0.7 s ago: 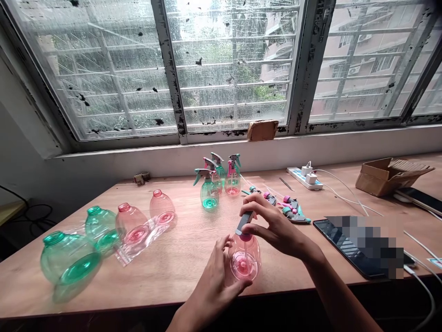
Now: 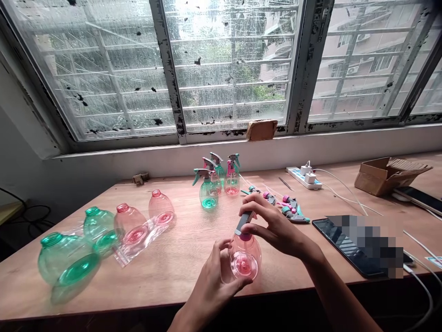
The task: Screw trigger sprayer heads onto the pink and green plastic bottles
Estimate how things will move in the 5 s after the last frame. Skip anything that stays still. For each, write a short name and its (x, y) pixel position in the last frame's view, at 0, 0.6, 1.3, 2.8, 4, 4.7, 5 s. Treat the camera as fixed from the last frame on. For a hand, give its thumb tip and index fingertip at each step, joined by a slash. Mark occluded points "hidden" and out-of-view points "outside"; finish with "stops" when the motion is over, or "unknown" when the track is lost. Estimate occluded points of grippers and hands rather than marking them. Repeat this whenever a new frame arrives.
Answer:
left hand: (249, 278)/(234, 242) (246, 279)/(230, 237) (248, 279)/(236, 243) (245, 277)/(237, 235) (246, 272)/(232, 236) (248, 276)/(237, 236) (252, 286)/(243, 238)
right hand: (240, 227)/(240, 221) (240, 228)/(240, 221) (241, 228)/(240, 221) (241, 226)/(240, 219) (245, 224)/(243, 197) (251, 237)/(241, 212) (242, 246)/(234, 222)

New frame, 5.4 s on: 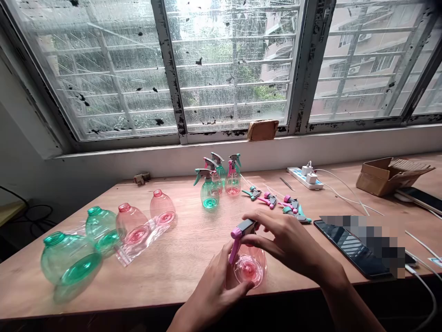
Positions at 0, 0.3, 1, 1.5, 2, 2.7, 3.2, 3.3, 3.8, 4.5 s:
pink plastic bottle: (250, 264) (251, 268) (249, 273) (242, 273) (242, 267) (234, 235) (241, 205) (239, 201) (228, 191) (230, 193)
pink and grey trigger sprayer head: (244, 230) (245, 232) (242, 237) (234, 232) (237, 226) (230, 206) (241, 182) (238, 179) (226, 172) (227, 172)
left hand: (252, 284)/(243, 237) (257, 301)/(243, 237) (262, 312)/(249, 245) (262, 304)/(244, 249) (260, 295)/(247, 252) (238, 260)/(224, 228) (247, 276)/(245, 245) (248, 277)/(247, 249) (250, 279)/(248, 256) (247, 281)/(252, 269)
right hand: (242, 240)/(239, 230) (244, 244)/(232, 213) (236, 240)/(234, 244) (224, 233)/(228, 234) (227, 227)/(230, 227) (228, 234)/(239, 191) (241, 204)/(245, 193) (238, 201)/(242, 189) (223, 192)/(236, 178) (155, 205)/(163, 192)

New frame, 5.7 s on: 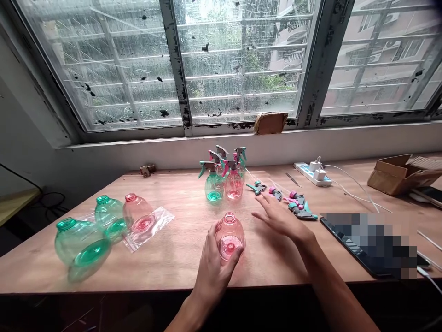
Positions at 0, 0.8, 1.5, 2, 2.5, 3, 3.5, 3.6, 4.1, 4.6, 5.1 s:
pink plastic bottle: (230, 237) (234, 240) (247, 247) (252, 250) (251, 250) (251, 252) (251, 252) (251, 252) (251, 253) (248, 251) (249, 248)
pink and grey trigger sprayer head: (276, 193) (264, 217) (306, 181) (316, 178) (264, 204) (256, 216) (253, 211) (253, 211) (253, 211) (250, 210) (249, 210)
left hand: (237, 245)/(219, 222) (241, 250)/(227, 224) (251, 263)/(238, 226) (254, 268)/(244, 229) (254, 267)/(245, 228) (254, 268)/(244, 228) (254, 268)/(244, 230) (254, 268)/(244, 230) (253, 268)/(243, 230) (246, 270)/(237, 227) (247, 264)/(236, 228)
right hand: (253, 214)/(253, 200) (264, 225)/(255, 209) (329, 186)/(298, 178) (349, 175)/(307, 176) (268, 212)/(259, 213) (253, 238)/(239, 218) (251, 229)/(247, 225) (250, 229)/(246, 225) (249, 240)/(239, 204) (250, 232)/(238, 204) (250, 232)/(245, 222)

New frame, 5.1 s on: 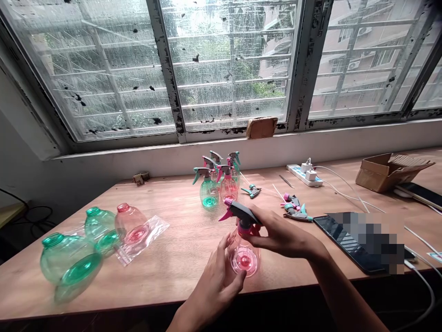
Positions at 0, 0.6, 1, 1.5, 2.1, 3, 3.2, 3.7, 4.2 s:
left hand: (244, 270)/(232, 234) (246, 270)/(234, 238) (240, 267)/(234, 235) (242, 267)/(235, 235) (240, 267)/(233, 234) (246, 270)/(234, 235) (243, 269)/(233, 235) (245, 270)/(233, 236) (239, 260)/(236, 234)
right hand: (244, 237)/(240, 227) (245, 241)/(238, 229) (243, 240)/(236, 227) (243, 240)/(236, 228) (242, 240)/(238, 229) (244, 238)/(236, 227) (243, 239)/(235, 227) (239, 238)/(229, 221) (239, 239)/(234, 229)

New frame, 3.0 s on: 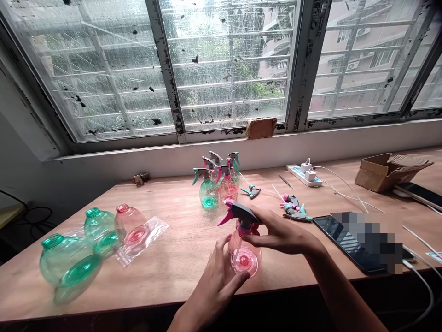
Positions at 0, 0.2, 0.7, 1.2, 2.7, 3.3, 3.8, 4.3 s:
pink and grey trigger sprayer head: (242, 216) (243, 215) (241, 216) (240, 219) (241, 214) (234, 220) (237, 219) (247, 215)
left hand: (245, 270)/(233, 236) (243, 270)/(233, 236) (244, 271)/(232, 237) (239, 261)/(235, 235) (228, 251)/(229, 244) (244, 268)/(230, 231) (244, 269)/(232, 232) (247, 274)/(236, 240)
right hand: (243, 239)/(235, 228) (242, 240)/(234, 228) (238, 239)/(228, 222) (238, 239)/(233, 230) (238, 234)/(230, 219) (233, 241)/(221, 218) (236, 240)/(226, 220) (245, 235)/(237, 222)

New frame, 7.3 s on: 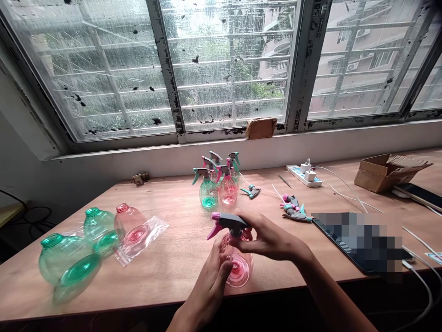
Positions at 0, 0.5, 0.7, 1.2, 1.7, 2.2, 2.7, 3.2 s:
pink plastic bottle: (238, 264) (251, 246) (255, 236) (241, 267) (241, 265) (246, 257) (246, 263) (245, 261)
pink and grey trigger sprayer head: (231, 224) (249, 211) (254, 200) (235, 230) (234, 225) (241, 220) (242, 230) (236, 221)
left hand: (230, 259)/(228, 229) (242, 269)/(241, 239) (245, 276)/(248, 246) (235, 270)/(231, 232) (235, 264)/(234, 233) (236, 261)/(238, 235) (241, 267)/(232, 232) (238, 261)/(234, 236)
right hand: (231, 244)/(219, 227) (249, 229)/(240, 216) (253, 216)/(251, 211) (238, 251)/(226, 238) (236, 250)/(222, 229) (242, 242)/(237, 231) (244, 249)/(240, 242) (235, 241)/(225, 223)

